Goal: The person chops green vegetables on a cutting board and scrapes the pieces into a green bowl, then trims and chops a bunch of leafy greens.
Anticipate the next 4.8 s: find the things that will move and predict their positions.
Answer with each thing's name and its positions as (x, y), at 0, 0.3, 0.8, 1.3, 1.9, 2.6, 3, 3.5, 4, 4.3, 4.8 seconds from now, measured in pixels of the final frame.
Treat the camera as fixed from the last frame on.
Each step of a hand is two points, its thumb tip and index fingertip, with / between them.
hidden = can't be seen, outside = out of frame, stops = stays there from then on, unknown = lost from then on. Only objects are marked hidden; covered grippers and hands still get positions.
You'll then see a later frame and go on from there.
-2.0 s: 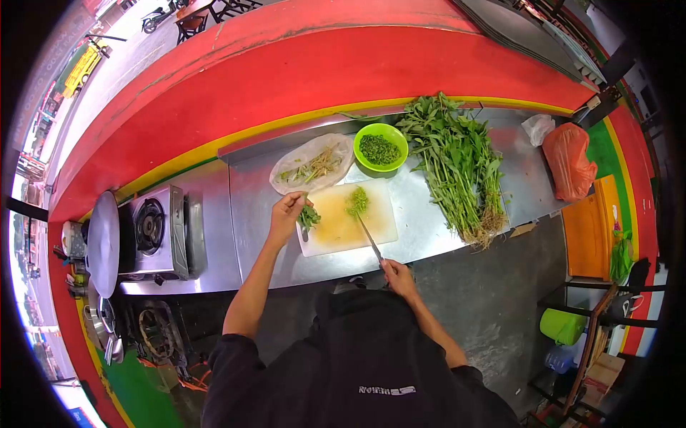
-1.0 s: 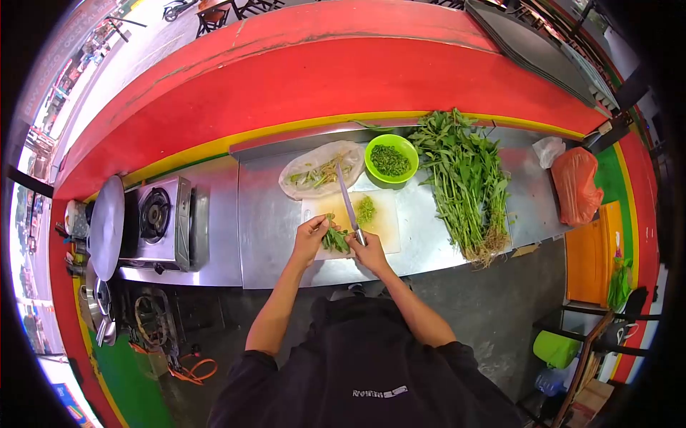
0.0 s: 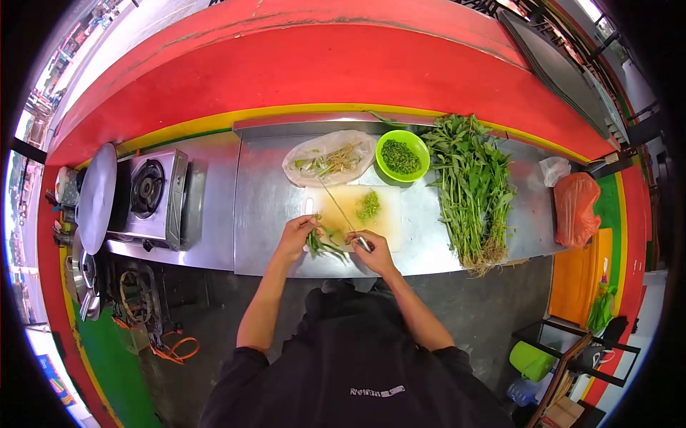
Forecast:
kitchen knife: (345, 217) (329, 223) (321, 232) (327, 228) (339, 229) (366, 225) (381, 234) (375, 237) (371, 238) (367, 243) (368, 244)
small bunch of leafy greens: (320, 244) (332, 249) (336, 254) (340, 260) (337, 254) (315, 229) (314, 229) (313, 232) (315, 229) (319, 220) (320, 221)
left hand: (316, 217)/(321, 218) (334, 229)/(339, 228) (337, 238)/(341, 231) (338, 243)/(344, 241) (335, 242)/(343, 241) (333, 228)/(334, 223) (337, 230)/(338, 227) (338, 232)/(339, 226) (338, 227)/(343, 219) (344, 218)/(347, 213) (346, 219)/(347, 215)
right hand: (354, 242)/(349, 234) (346, 246)/(343, 239) (347, 251)/(344, 241) (345, 251)/(345, 244) (339, 249)/(338, 245) (362, 244)/(362, 242) (376, 254)/(376, 252) (373, 258)/(373, 257) (373, 259)/(373, 256) (375, 264)/(378, 253) (376, 266)/(377, 259)

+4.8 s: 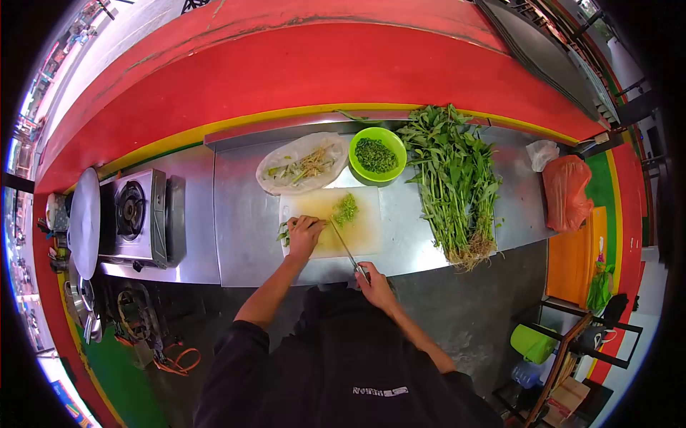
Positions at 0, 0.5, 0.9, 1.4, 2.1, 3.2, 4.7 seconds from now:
kitchen knife: (347, 249) (346, 249) (344, 243) (343, 243) (341, 236) (340, 242) (339, 242)
right hand: (356, 271)/(358, 263) (357, 271)/(358, 264) (353, 261)/(354, 254) (354, 265)/(354, 257) (352, 259)/(353, 251) stops

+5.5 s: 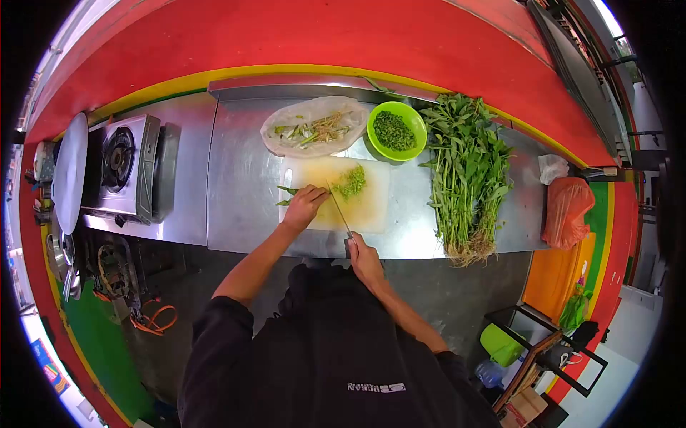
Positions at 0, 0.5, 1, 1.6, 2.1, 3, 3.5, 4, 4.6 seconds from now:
kitchen knife: (342, 217) (341, 207) (340, 213) (339, 211) (337, 200) (335, 202) (335, 210) (336, 209) (333, 203)
right hand: (349, 239)/(351, 232) (348, 230)/(349, 222) (346, 231)/(348, 224) (347, 233)/(349, 225) (344, 222)/(346, 216) (343, 223)/(346, 217) (342, 227)/(345, 221) (343, 229)/(345, 222) (341, 222)/(343, 216)

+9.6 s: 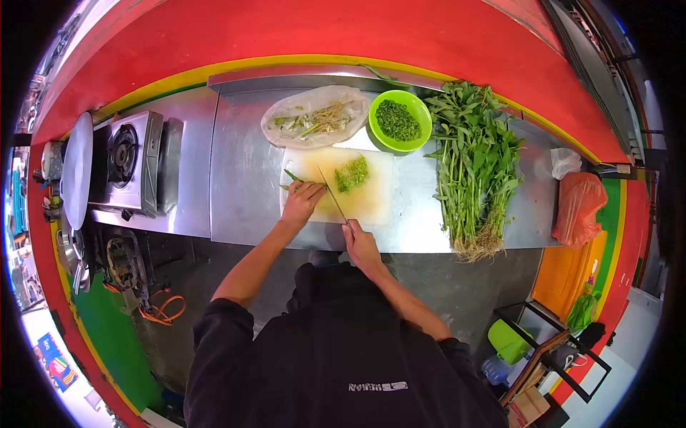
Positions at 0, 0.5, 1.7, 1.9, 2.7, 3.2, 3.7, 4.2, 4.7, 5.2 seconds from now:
right hand: (344, 224)/(348, 221) (338, 216)/(343, 213) (337, 218)/(343, 214) (335, 214)/(340, 211) (338, 221)/(343, 219) (336, 216)/(342, 214) (335, 216)/(342, 214) (335, 221)/(342, 219) (340, 223)/(346, 222) (345, 226)/(352, 226)

